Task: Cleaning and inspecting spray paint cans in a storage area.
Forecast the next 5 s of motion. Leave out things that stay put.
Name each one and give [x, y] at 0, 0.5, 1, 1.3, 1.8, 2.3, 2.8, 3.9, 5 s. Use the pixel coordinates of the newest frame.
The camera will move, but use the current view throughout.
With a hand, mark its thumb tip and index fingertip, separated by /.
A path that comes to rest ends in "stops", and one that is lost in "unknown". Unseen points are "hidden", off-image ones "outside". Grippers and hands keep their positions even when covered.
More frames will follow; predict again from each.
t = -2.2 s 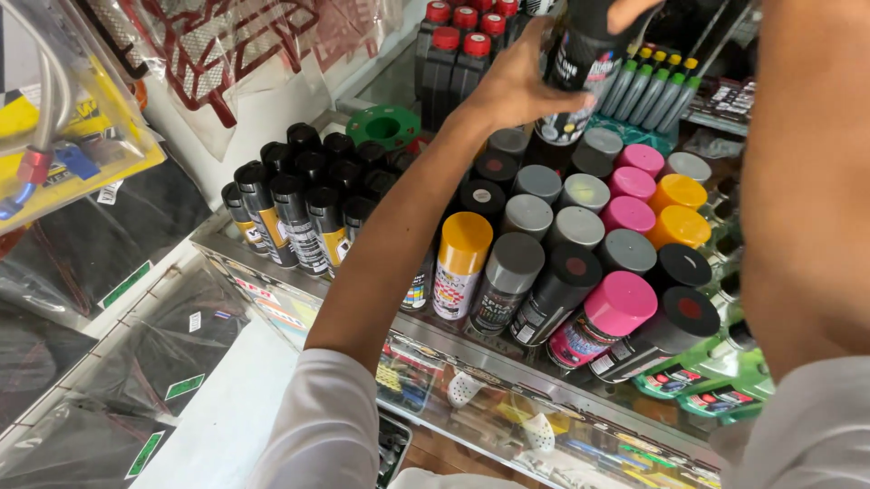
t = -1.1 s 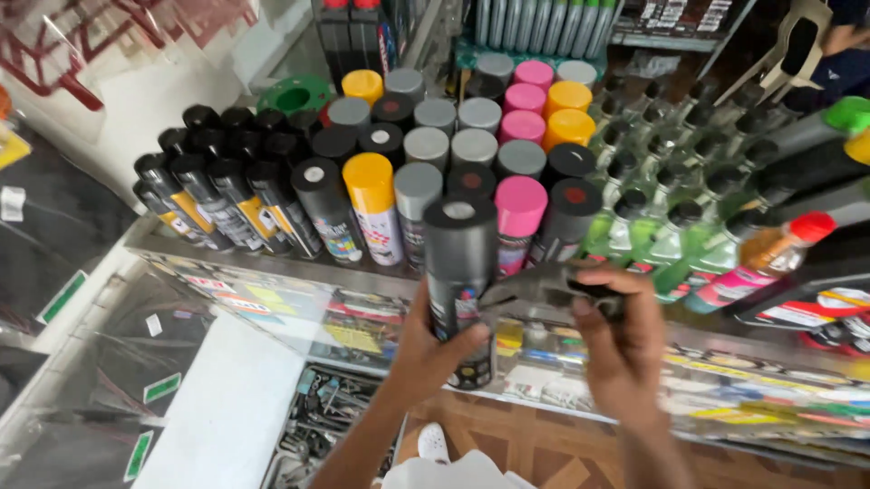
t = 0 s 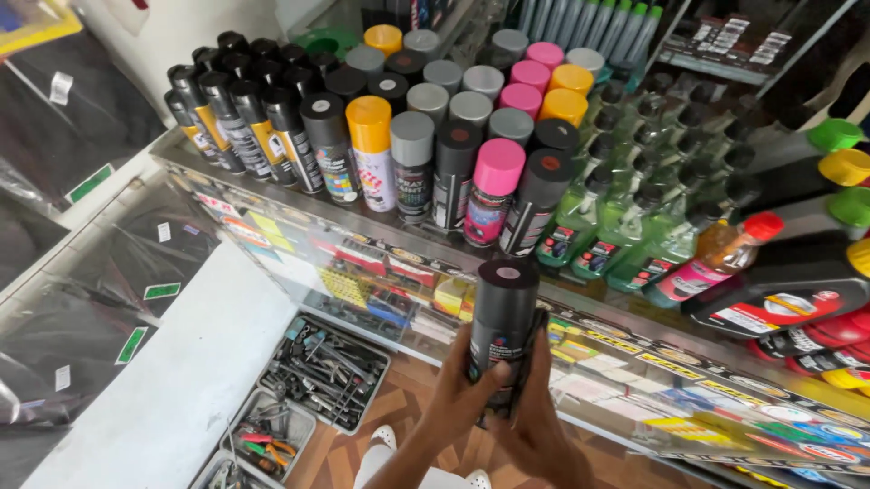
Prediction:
black spray paint can with pale dot on cap: [500, 337] [419, 316] [380, 288] [438, 306] [453, 323] [448, 333] [436, 320] [450, 326] [445, 329]
small dark gray cleaning cloth: [538, 333] [449, 318] [401, 323] [468, 299] [481, 327] [476, 350] [455, 363] [474, 339] [471, 342]
left hand: [502, 371]/[497, 329] [408, 329]/[416, 291] [366, 302]/[376, 274] [428, 329]/[435, 292] [452, 349]/[457, 313] [449, 359]/[447, 314] [442, 347]/[432, 300] [419, 326]/[434, 305] [446, 348]/[442, 307]
right hand: [493, 422]/[532, 341] [395, 392]/[448, 318] [358, 394]/[388, 325] [425, 376]/[463, 295] [444, 410]/[479, 327] [434, 435]/[470, 352] [416, 439]/[450, 358] [431, 420]/[474, 339] [431, 427]/[466, 343]

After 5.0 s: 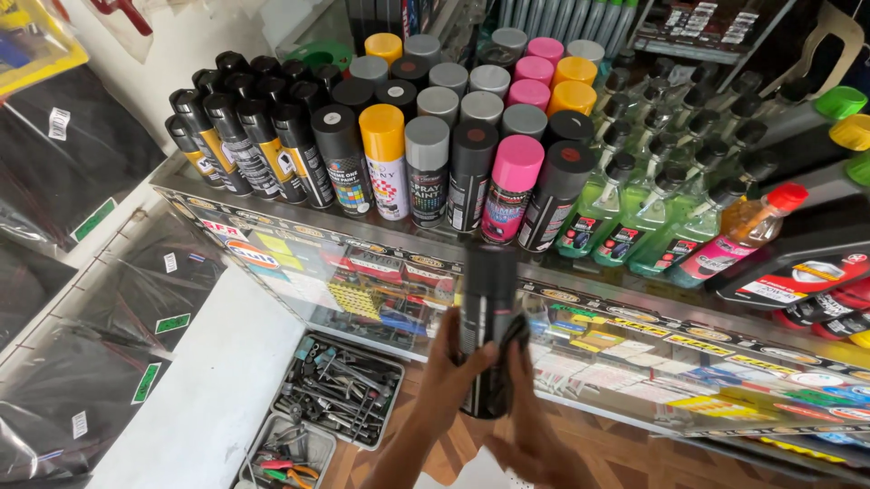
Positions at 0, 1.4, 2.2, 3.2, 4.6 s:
black spray paint can with pale dot on cap: [487, 330] [506, 335] [487, 314] [503, 332] [471, 320]
small dark gray cleaning cloth: [515, 340] [533, 291] [504, 363] [529, 292] [500, 369]
left hand: [491, 349]/[478, 308] [495, 345]/[502, 314] [470, 328]/[475, 302] [489, 344]/[497, 316] [480, 335]/[475, 313]
right hand: [487, 430]/[510, 342] [506, 405]/[523, 303] [488, 432]/[502, 345] [508, 396]/[520, 297] [484, 437]/[494, 350]

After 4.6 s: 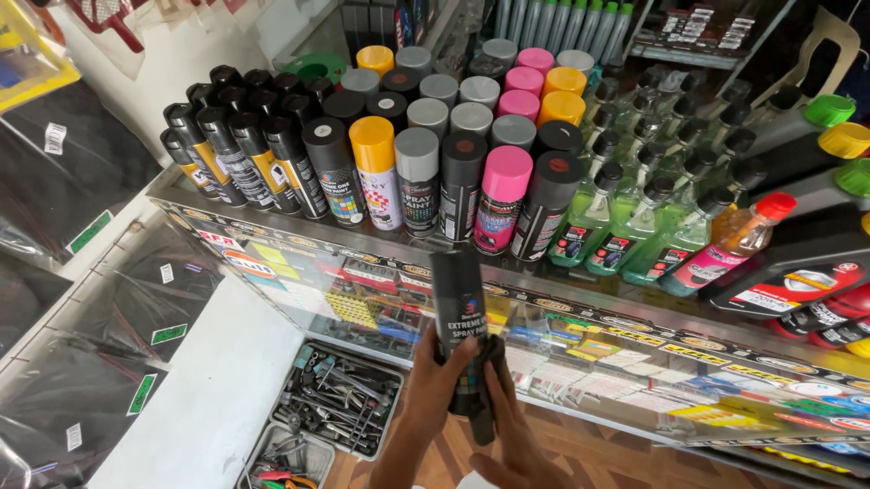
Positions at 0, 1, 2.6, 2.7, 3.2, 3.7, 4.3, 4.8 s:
black spray paint can with pale dot on cap: [462, 330] [478, 333] [446, 333] [447, 337] [517, 404] [491, 369] [494, 366] [469, 305]
small dark gray cleaning cloth: [491, 380] [509, 345] hidden hidden [485, 347] [558, 335] [520, 301] [506, 331]
left hand: [471, 345]/[467, 323] [480, 348]/[479, 318] [476, 352]/[460, 312] [477, 357]/[464, 321] [519, 445]/[510, 372] [500, 405]/[465, 340] [508, 400]/[473, 344] [473, 325]/[449, 272]
right hand: [473, 450]/[485, 360] [487, 431]/[497, 341] unknown

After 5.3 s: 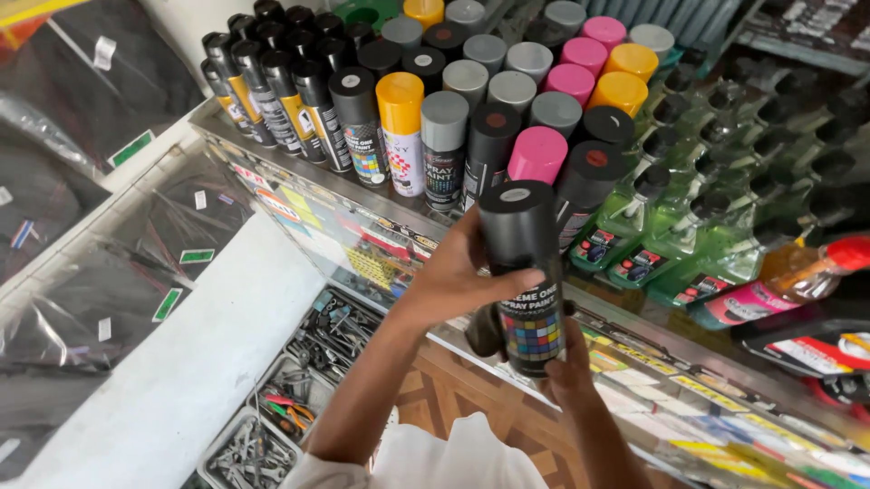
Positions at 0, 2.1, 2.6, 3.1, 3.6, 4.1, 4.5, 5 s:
black spray paint can with pale dot on cap: [525, 276] outside outside outside [512, 18] [510, 28] [504, 35] [496, 32]
small dark gray cleaning cloth: [485, 331] hidden outside outside [559, 5] [550, 19] [550, 17] [543, 4]
left hand: [531, 283]/[525, 216] outside outside [511, 10]/outside [488, 31]/outside [493, 38]/[501, 3] [481, 37]/[502, 0] outside

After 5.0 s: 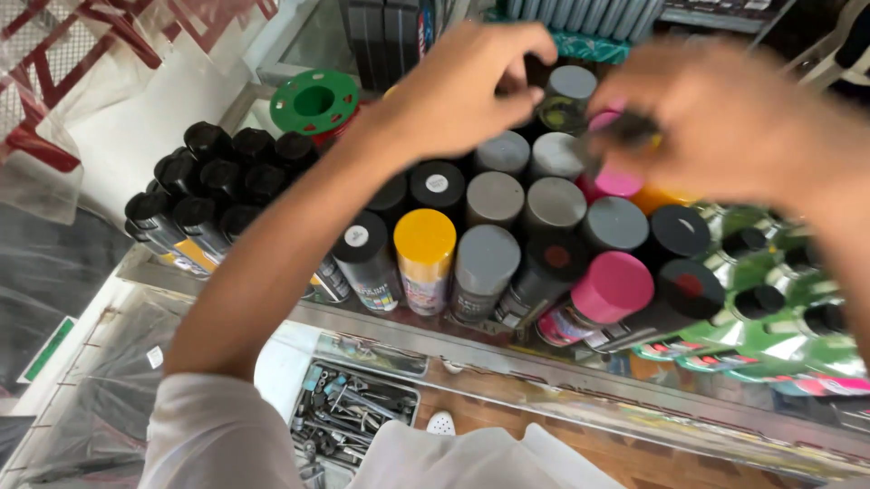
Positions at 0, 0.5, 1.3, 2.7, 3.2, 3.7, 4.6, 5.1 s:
black spray paint can with pale dot on cap: [512, 132] [520, 159] stops
black spray paint can with red dot on cap: [540, 278] [540, 278] [530, 314] [508, 434] [511, 456] [529, 459] [496, 438] [499, 442]
small dark gray cleaning cloth: [623, 133] hidden hidden outside [528, 479] outside outside outside
left hand: [532, 98]/[546, 65] [546, 441]/[489, 407] [571, 440]/[515, 401] outside/[501, 450] outside/[523, 477] outside/[538, 475] outside/[488, 446] outside/[490, 447]
right hand: [611, 150]/[614, 120] [545, 305]/[584, 250] [541, 409]/[558, 301] outside outside outside outside outside

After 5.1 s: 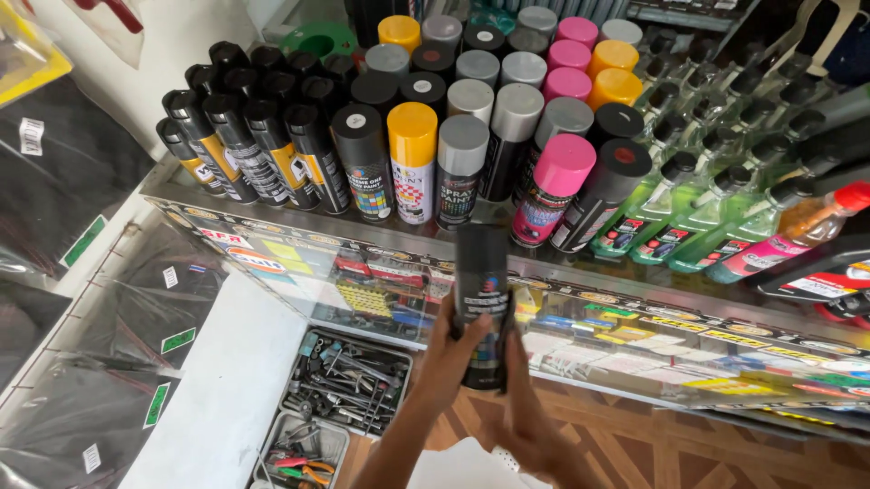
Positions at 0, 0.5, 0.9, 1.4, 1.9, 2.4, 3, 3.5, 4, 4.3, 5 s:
black spray paint can with red dot on cap: [481, 307] [478, 294] [479, 295] [481, 300] [484, 289] [483, 286] [478, 286] [481, 286] [488, 284] [493, 295] [499, 313]
small dark gray cleaning cloth: [508, 333] [505, 321] [490, 306] [491, 306] [488, 303] [494, 277] [484, 308] [493, 292] [503, 277] [522, 276] [522, 264]
left hand: [485, 322]/[471, 285] [481, 307]/[475, 276] [457, 303]/[468, 287] [466, 307]/[461, 282] [458, 295]/[465, 281] [464, 294]/[465, 279] [458, 294]/[467, 281] [466, 295]/[475, 278] [459, 291]/[485, 289] [485, 310]/[485, 288] [485, 314]/[503, 299]
right hand: [488, 409]/[510, 336] [484, 409]/[501, 335] [471, 407]/[478, 334] [472, 407]/[475, 337] [466, 403]/[469, 334] [470, 368]/[478, 305] [471, 396]/[471, 334] [479, 387]/[477, 323] [480, 379]/[481, 307] [499, 363]/[516, 291] [499, 355]/[515, 273]

